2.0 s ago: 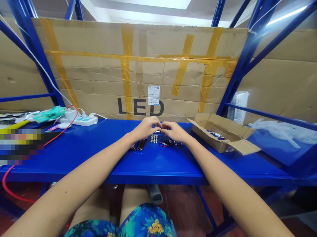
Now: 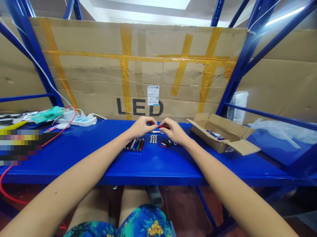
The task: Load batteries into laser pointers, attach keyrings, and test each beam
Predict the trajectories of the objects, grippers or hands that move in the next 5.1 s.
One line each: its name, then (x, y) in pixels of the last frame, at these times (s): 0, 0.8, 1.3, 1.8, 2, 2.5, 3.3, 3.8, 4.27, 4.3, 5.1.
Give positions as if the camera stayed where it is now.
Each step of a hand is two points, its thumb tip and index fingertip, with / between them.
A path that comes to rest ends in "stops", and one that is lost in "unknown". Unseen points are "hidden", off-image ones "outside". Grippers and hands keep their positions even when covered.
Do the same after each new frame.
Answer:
red laser pointer: (160, 126) (162, 127) (163, 127) (165, 128) (163, 127) (162, 125) (159, 124) (153, 119) (156, 125) stops
silver end cap with ring: (158, 126) (160, 126) (160, 126) (161, 127) (160, 127) (161, 125) (162, 122) (156, 116) (160, 124) (160, 123) hidden
carabiner keyring: hidden hidden hidden hidden hidden (162, 144) (162, 144) (160, 146) (162, 126) (162, 125) (162, 123)
left hand: (157, 126)/(157, 128) (160, 127)/(159, 128) (159, 127)/(159, 128) (160, 127)/(159, 129) (160, 127)/(159, 129) (157, 125)/(156, 128) (159, 128)/(159, 126) (153, 123)/(154, 120) (162, 129)/(163, 128) (162, 128)/(162, 128) (160, 124)/(159, 124)
right hand: (161, 128)/(161, 128) (161, 126)/(164, 132) (161, 128)/(163, 130) (160, 129)/(164, 127) (160, 129)/(164, 129) (163, 124)/(163, 129) (163, 120)/(163, 123) (162, 148)/(162, 150) (160, 128)/(163, 128) (160, 127)/(163, 128) (163, 124)/(161, 123)

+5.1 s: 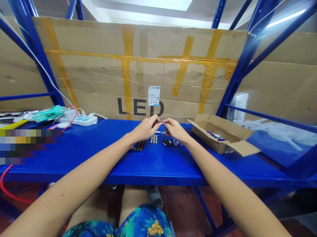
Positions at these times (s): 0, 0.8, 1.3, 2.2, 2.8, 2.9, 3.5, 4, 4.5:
left hand: (161, 124)/(160, 125) (157, 118)/(154, 120) (157, 113)/(158, 119) (140, 105)/(154, 113) stops
right hand: (164, 124)/(162, 124) (165, 126)/(161, 124) (163, 125)/(164, 128) (165, 124)/(166, 129) (164, 124)/(166, 130) (164, 123)/(166, 130) (164, 124)/(166, 129) (165, 123)/(168, 128) (166, 123)/(169, 128)

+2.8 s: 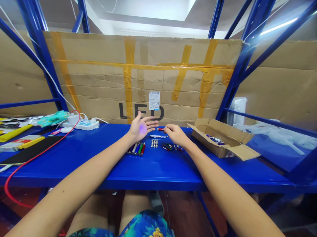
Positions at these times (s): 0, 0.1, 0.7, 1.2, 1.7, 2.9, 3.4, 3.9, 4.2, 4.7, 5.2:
red laser pointer: (161, 130) (161, 130) (161, 130) (162, 129) (163, 129) (161, 127) (158, 128) (157, 135) stops
left hand: (141, 110)/(155, 118) (141, 110)/(155, 118) (141, 110)/(155, 118) (141, 110)/(155, 118) (141, 110)/(155, 118) (159, 126)/(159, 126) (154, 129)/(154, 128) (153, 134)/(154, 134) (153, 134)/(154, 135) (143, 141)/(144, 141) (148, 137)/(148, 137)
right hand: (164, 128)/(166, 134) (164, 128)/(166, 134) (164, 129)/(166, 134) (165, 127)/(168, 133) (166, 128)/(169, 132) (162, 127)/(164, 132) (162, 130)/(162, 128) (163, 135)/(162, 136) (164, 134)/(162, 135) (147, 149)/(142, 152) (149, 156)/(153, 154)

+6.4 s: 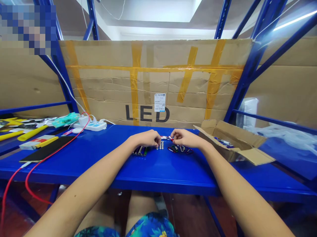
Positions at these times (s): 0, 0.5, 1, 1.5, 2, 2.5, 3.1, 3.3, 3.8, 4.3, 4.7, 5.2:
button cell battery: hidden hidden (159, 135) (166, 132) hidden hidden hidden hidden hidden hidden hidden hidden
button cell battery: hidden hidden hidden hidden hidden (157, 144) (167, 133) hidden hidden hidden hidden hidden
button cell battery: hidden hidden hidden hidden hidden hidden hidden hidden (158, 147) (166, 135) hidden hidden
left hand: (156, 146)/(159, 147) (154, 146)/(155, 147) (156, 138)/(159, 138) (165, 132)/(168, 133) (156, 143)/(157, 145) (156, 144)/(157, 145) (166, 134)/(168, 135) (165, 134)/(167, 135) (156, 148)/(157, 150) (166, 136)/(168, 136) (157, 136)/(158, 137) (152, 141)/(151, 141)
right hand: (174, 143)/(171, 139) (171, 141)/(168, 140) (168, 139)/(168, 139) (167, 138)/(167, 137) (171, 139)/(169, 138) stops

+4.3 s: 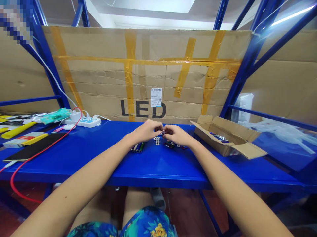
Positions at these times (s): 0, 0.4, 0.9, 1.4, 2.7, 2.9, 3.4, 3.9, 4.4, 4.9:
red laser pointer: (164, 132) (165, 132) (165, 132) (164, 130) (165, 130) (165, 130) (166, 130) (167, 133) (174, 126) (172, 125)
silver end cap with ring: hidden hidden (149, 138) (161, 128) (162, 129) (163, 129) (163, 129) (168, 128) (172, 127) (169, 127)
red carabiner keyring: hidden hidden hidden hidden hidden hidden (167, 145) (167, 145) (168, 144) (168, 134)
left hand: (162, 131)/(164, 132) (153, 132)/(155, 133) (148, 137)/(147, 137) (160, 128)/(161, 128) (162, 129)/(162, 131) (162, 130)/(164, 132) (163, 129)/(163, 131) (166, 132)/(166, 134) (166, 146)/(168, 147) (166, 137)/(167, 138)
right hand: (165, 136)/(164, 135) (167, 135)/(164, 134) (167, 135)/(164, 134) (167, 134)/(164, 134) (165, 131)/(167, 131) (166, 130)/(167, 135) (164, 132)/(167, 132) (165, 134)/(167, 138) (173, 125)/(173, 129) (170, 123)/(171, 127)

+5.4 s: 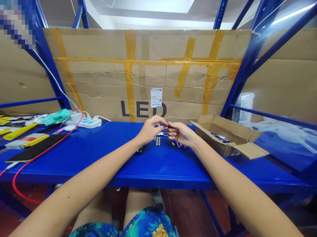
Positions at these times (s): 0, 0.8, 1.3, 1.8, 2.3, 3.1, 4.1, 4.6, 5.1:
red laser pointer: (169, 127) (168, 125) (168, 126) (168, 128) (170, 130) (172, 122) (165, 132) stops
red carabiner keyring: (165, 126) (163, 125) (164, 126) (164, 126) (165, 125) (175, 135) hidden hidden hidden
left hand: (166, 127)/(168, 126) (163, 128)/(167, 130) (165, 127)/(164, 131) (164, 125)/(163, 129) (165, 124)/(164, 127) (156, 115)/(160, 121) (146, 109)/(160, 117) stops
right hand: (166, 123)/(169, 127) (163, 125)/(169, 130) (164, 126)/(167, 131) (163, 130)/(168, 129) (166, 126)/(169, 126) (168, 123)/(168, 127) (163, 133)/(162, 136) (162, 133)/(163, 137) (162, 134)/(164, 138)

